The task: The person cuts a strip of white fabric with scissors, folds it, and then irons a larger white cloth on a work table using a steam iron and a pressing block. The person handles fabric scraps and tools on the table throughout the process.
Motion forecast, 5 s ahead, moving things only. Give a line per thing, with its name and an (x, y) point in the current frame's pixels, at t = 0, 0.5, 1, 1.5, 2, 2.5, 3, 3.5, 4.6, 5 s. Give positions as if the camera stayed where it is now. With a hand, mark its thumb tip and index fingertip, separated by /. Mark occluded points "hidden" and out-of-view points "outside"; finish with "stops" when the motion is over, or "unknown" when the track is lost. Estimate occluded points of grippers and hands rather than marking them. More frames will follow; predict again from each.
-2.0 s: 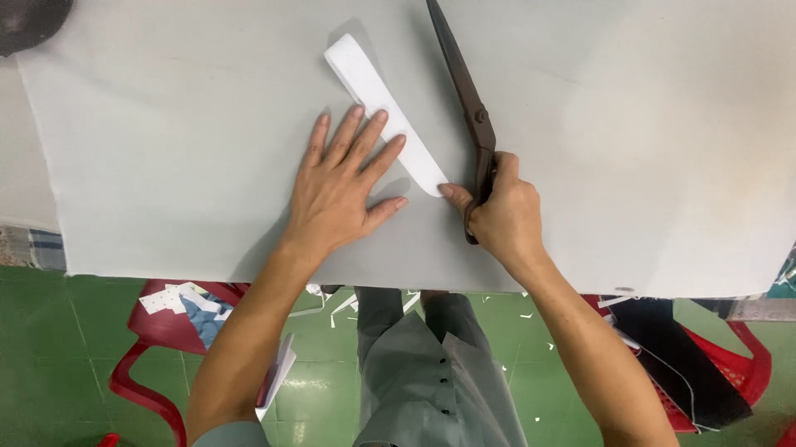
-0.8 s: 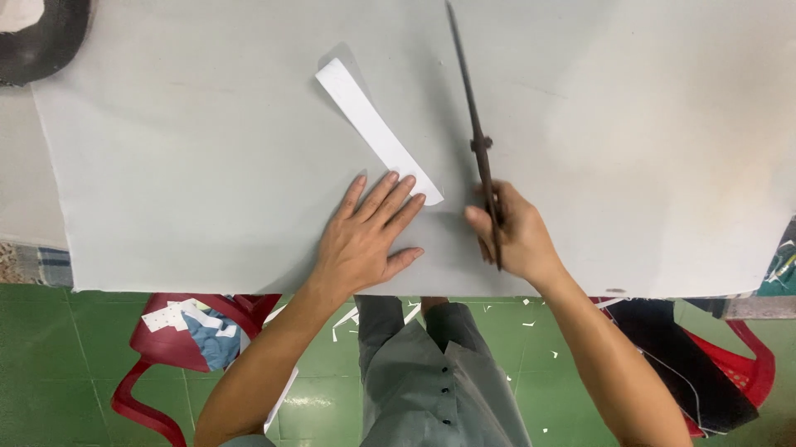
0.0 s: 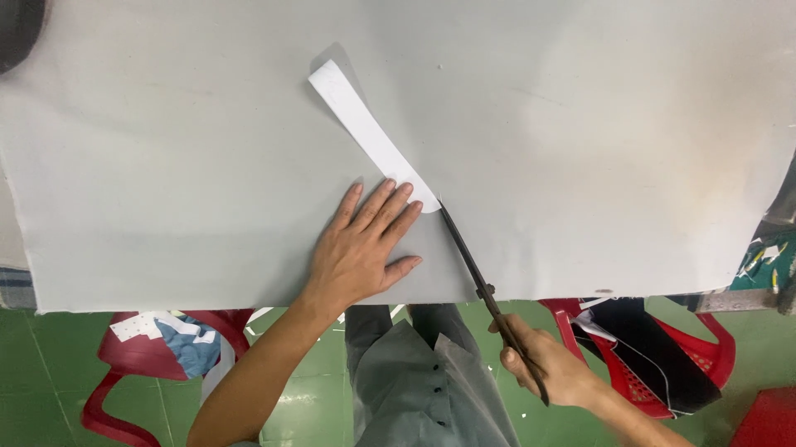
large dark tailor's scissors: (484, 292) (478, 283) (478, 283) (481, 283) (482, 275) (483, 272) (486, 266) (484, 263) (492, 303) (481, 284)
right hand: (503, 353)/(486, 337) (489, 345)/(483, 332) (487, 346)/(483, 335) (494, 345)/(488, 338) (498, 337)/(492, 321) (499, 334)/(497, 323) (505, 328)/(499, 315) (504, 323)/(502, 321) (514, 364)/(493, 348) (499, 347)/(485, 336)

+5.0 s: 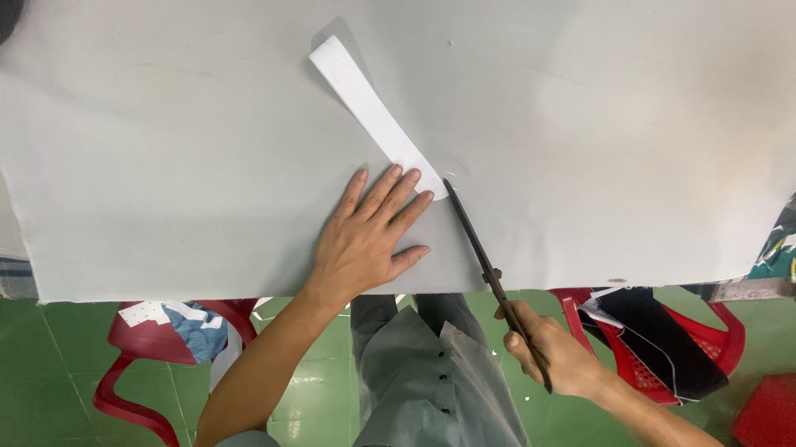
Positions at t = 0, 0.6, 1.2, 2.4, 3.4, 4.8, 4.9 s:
large dark tailor's scissors: (491, 276) (620, 81) (637, 66) outside stops
white round-ended fabric strip: (377, 119) (347, 176) (440, 175) (445, 171) (473, 133) (568, 154) (568, 154)
white round-ended fabric strip: hidden hidden hidden hidden hidden (594, 184) (573, 159)
left hand: (432, 245)/(430, 192) (405, 186)/(403, 169) (547, 221)/(546, 159) (459, 188)/(448, 167) (352, 128)/(332, 119) (575, 94)/(593, 81) (563, 94)/(575, 77)
right hand: (507, 339)/(493, 326) (594, 155)/(633, 117) (647, 147)/(657, 116) (503, 183)/(527, 146) (637, 87)/(649, 52) (665, 138)/(769, 40) (649, 181)/(639, 80)

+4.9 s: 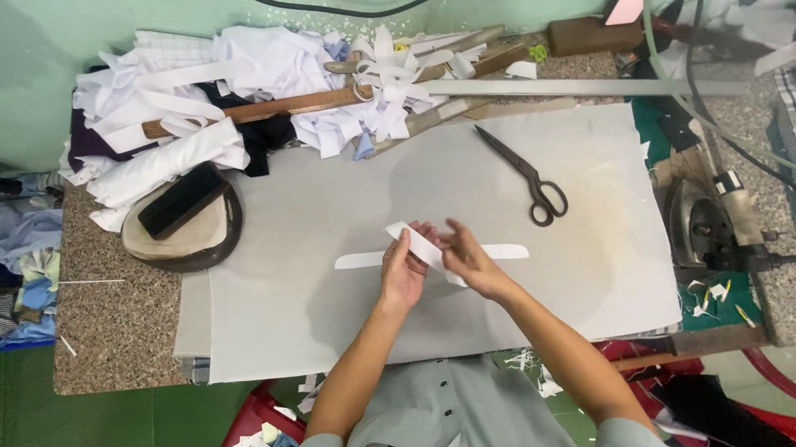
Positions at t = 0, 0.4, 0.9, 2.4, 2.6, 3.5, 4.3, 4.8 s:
white round-ended fabric strip: hidden hidden hidden (398, 195) (437, 216) (421, 244) hidden hidden
white round-ended fabric strip: hidden hidden hidden hidden hidden (376, 150) (424, 238) (420, 241)
left hand: (407, 230)/(418, 224) (356, 237)/(362, 231) (380, 242)/(382, 241) (393, 195)/(418, 194) (366, 187)/(382, 182) (356, 217)/(370, 214) (359, 238)/(360, 245) (342, 227)/(325, 216)
right hand: (443, 250)/(447, 219) (485, 275)/(481, 267) (460, 258)/(460, 232) (423, 251)/(439, 254) (509, 245)/(510, 251) (392, 180)/(391, 178) (509, 243)/(508, 238) (397, 136)/(386, 126)

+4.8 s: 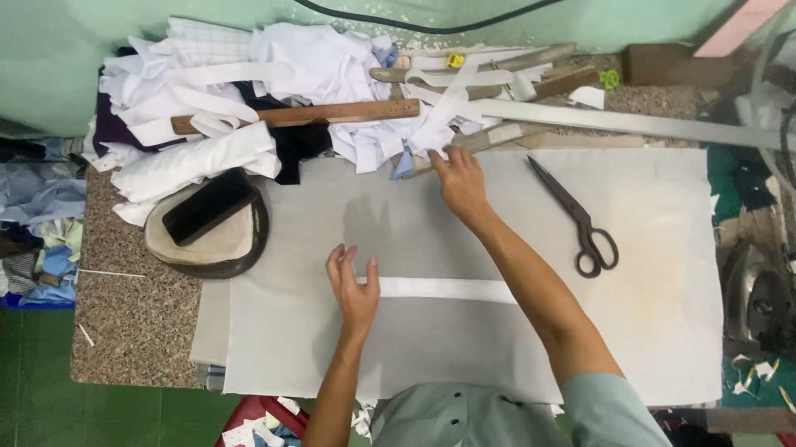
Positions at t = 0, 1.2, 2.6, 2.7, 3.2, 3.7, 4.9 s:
white round-ended fabric strip: (445, 106) (459, 292) (434, 292) (434, 292) hidden hidden hidden
white round-ended fabric strip: hidden hidden (493, 266) (492, 280) (495, 285) (465, 284) (465, 284)
curved wooden ruler: (479, 68) (479, 68) (479, 68) (479, 68) (479, 68) (479, 68) (451, 114)
left hand: (372, 260)/(355, 247) (378, 273)/(392, 273) (487, 282)/(492, 273) (491, 294)/(484, 272) (422, 301)/(418, 303) (399, 236)/(387, 221) (464, 131)/(454, 104)
right hand: (441, 164)/(431, 152) (539, 304)/(541, 297) (513, 258)/(472, 283) (503, 265)/(476, 255) (563, 272)/(552, 267) (539, 188)/(541, 181) (532, 64)/(566, 58)

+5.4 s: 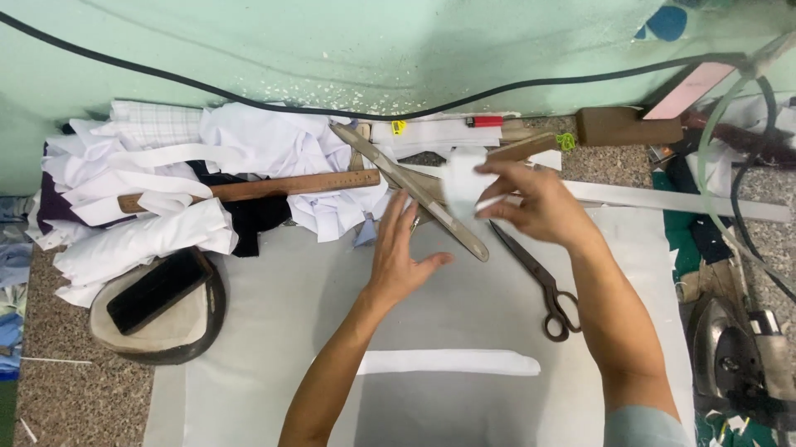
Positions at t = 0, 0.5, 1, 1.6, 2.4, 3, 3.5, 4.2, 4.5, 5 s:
wide white collar piece: (465, 181) (437, 310) (439, 355) (420, 360) (422, 360) (422, 360) (422, 360) hidden hidden hidden
bunch of white collar pieces: (442, 134) (442, 134) (442, 134) (442, 134) (429, 126) (431, 249) (436, 258) stops
wide white collar piece: hidden hidden hidden hidden hidden hidden hidden (434, 421) (418, 391) (408, 389)
left hand: (451, 255)/(415, 200) (446, 306)/(436, 327) (428, 379)/(405, 378) (368, 370)/(374, 366) (381, 290)/(382, 272) (386, 323)/(380, 303) (359, 344)/(350, 325) (373, 371)/(390, 361) (376, 394)/(377, 349) (333, 344)/(319, 322)
right hand: (483, 217)/(475, 173) (437, 319)/(442, 311) (452, 369)/(443, 356) (494, 362)/(496, 343) (435, 133)/(433, 128) (462, 253)/(454, 237) (398, 303)/(407, 291) (465, 391)/(459, 364) (451, 384)/(445, 345) (379, 302)/(394, 286)

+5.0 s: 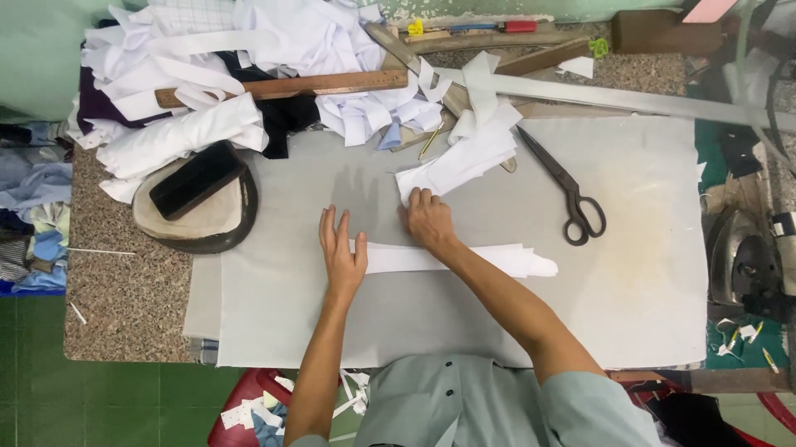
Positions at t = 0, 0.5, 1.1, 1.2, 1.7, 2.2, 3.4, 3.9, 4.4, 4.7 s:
bunch of white collar pieces: (460, 160) (484, 146) (493, 162) (493, 162) (493, 162) (496, 151) (448, 268) (452, 268) (469, 259) (445, 247)
wide white collar piece: hidden hidden (408, 170) (436, 202) (448, 263) (446, 264) hidden hidden hidden hidden
left hand: (360, 233)/(347, 212) (415, 210)/(424, 212) (404, 211)/(378, 196) (419, 248)/(399, 227) (411, 277)/(405, 260) (483, 171)/(451, 152) (419, 262)/(415, 243) (432, 279)/(435, 260) (439, 263)/(443, 254) (444, 245)/(447, 228)
right hand: (402, 209)/(418, 193) (466, 198)/(462, 191) (430, 238)/(435, 234) (418, 249)/(419, 240) (513, 266)/(527, 269) (470, 213)/(476, 193) (475, 272)/(473, 241) (467, 277)/(466, 268) (493, 253)/(490, 252) (456, 259)/(458, 247)

